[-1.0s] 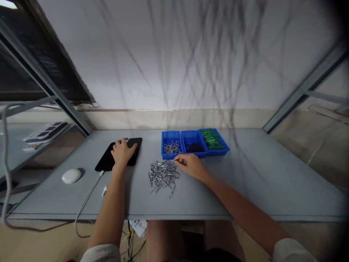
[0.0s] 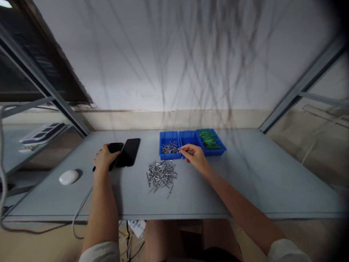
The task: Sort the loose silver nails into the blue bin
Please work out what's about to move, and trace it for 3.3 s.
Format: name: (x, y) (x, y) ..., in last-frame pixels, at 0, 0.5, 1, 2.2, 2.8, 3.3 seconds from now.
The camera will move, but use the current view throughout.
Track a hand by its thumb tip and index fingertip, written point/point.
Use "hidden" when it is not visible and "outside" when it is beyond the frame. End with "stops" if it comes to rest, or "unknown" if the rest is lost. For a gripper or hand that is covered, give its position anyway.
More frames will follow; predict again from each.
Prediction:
left hand: (120, 149)/(110, 144) (137, 148)/(128, 140) (139, 149)/(129, 139) (121, 148)/(118, 140) unknown
right hand: (180, 151)/(180, 150) (177, 159)/(174, 157) (180, 168)/(176, 166) (178, 158)/(177, 159) (182, 150)/(182, 150) (179, 154)/(177, 150)

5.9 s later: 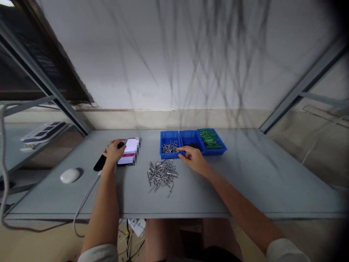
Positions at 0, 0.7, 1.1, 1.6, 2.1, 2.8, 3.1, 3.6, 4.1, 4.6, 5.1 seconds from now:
silver nail: hidden hidden (173, 164) (184, 146) hidden hidden hidden hidden hidden hidden hidden
silver nail: hidden hidden hidden hidden hidden hidden hidden (173, 166) (177, 151) (178, 150) hidden
right hand: (179, 155)/(175, 150) (174, 171)/(173, 171) (176, 166)/(173, 166) (186, 145)/(184, 145) (179, 152)/(177, 145) (176, 172)/(174, 170) (177, 171)/(175, 170) (174, 167)/(174, 167) (181, 151)/(180, 151) (180, 150)/(179, 149) (175, 161)/(173, 158)

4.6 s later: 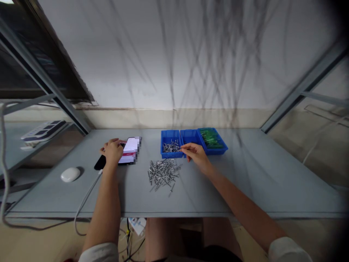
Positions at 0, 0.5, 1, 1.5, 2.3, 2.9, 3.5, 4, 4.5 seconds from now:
silver nail: hidden hidden hidden hidden hidden hidden (175, 166) (175, 160) (180, 150)
left hand: (119, 146)/(126, 142) (124, 147)/(130, 142) (121, 147)/(129, 144) (122, 146)/(128, 144) (129, 148)/(127, 143) (123, 142)/(122, 140) (129, 146)/(125, 142) (125, 144)/(122, 141) (132, 152)/(127, 141)
right hand: (181, 149)/(180, 148) (176, 161)/(173, 157) (179, 171)/(177, 169) (179, 170)/(177, 170) (179, 170)/(178, 170) (179, 169)/(177, 169) (178, 167)/(177, 167) (177, 161)/(177, 160) (186, 149)/(184, 148)

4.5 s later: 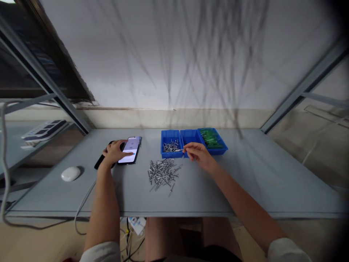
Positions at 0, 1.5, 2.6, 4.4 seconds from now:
left hand: (131, 152)/(127, 141) (124, 147)/(130, 144) (124, 146)/(133, 142) (119, 145)/(122, 138)
right hand: (186, 149)/(183, 148) (178, 172)/(175, 168) (176, 166)/(176, 165) (182, 171)/(179, 168)

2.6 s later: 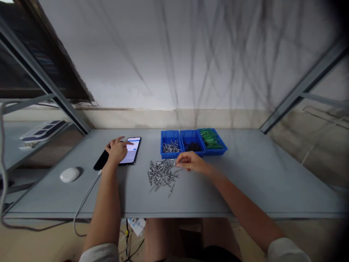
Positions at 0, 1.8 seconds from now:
left hand: (124, 146)/(133, 143) (119, 145)/(122, 139)
right hand: (176, 166)/(177, 165) (182, 171)/(180, 168)

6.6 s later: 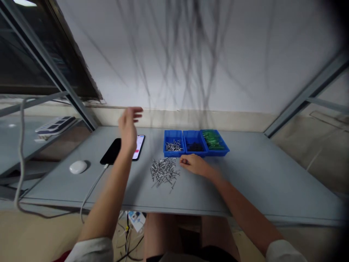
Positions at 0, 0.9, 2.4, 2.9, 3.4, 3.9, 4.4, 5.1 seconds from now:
silver nail: hidden (178, 163) (180, 149) hidden hidden hidden hidden hidden
silver nail: hidden hidden hidden hidden hidden (176, 173) (176, 171) (181, 151)
left hand: (125, 107)/(138, 108) (159, 135)/(161, 139) (162, 139)/(163, 142) stops
right hand: (181, 164)/(180, 166) (180, 163)/(180, 162) (183, 151)/(184, 151) (181, 159)/(178, 159) (181, 177)/(181, 173) (181, 176)/(178, 174) (180, 170)/(179, 171) (184, 152)/(184, 151)

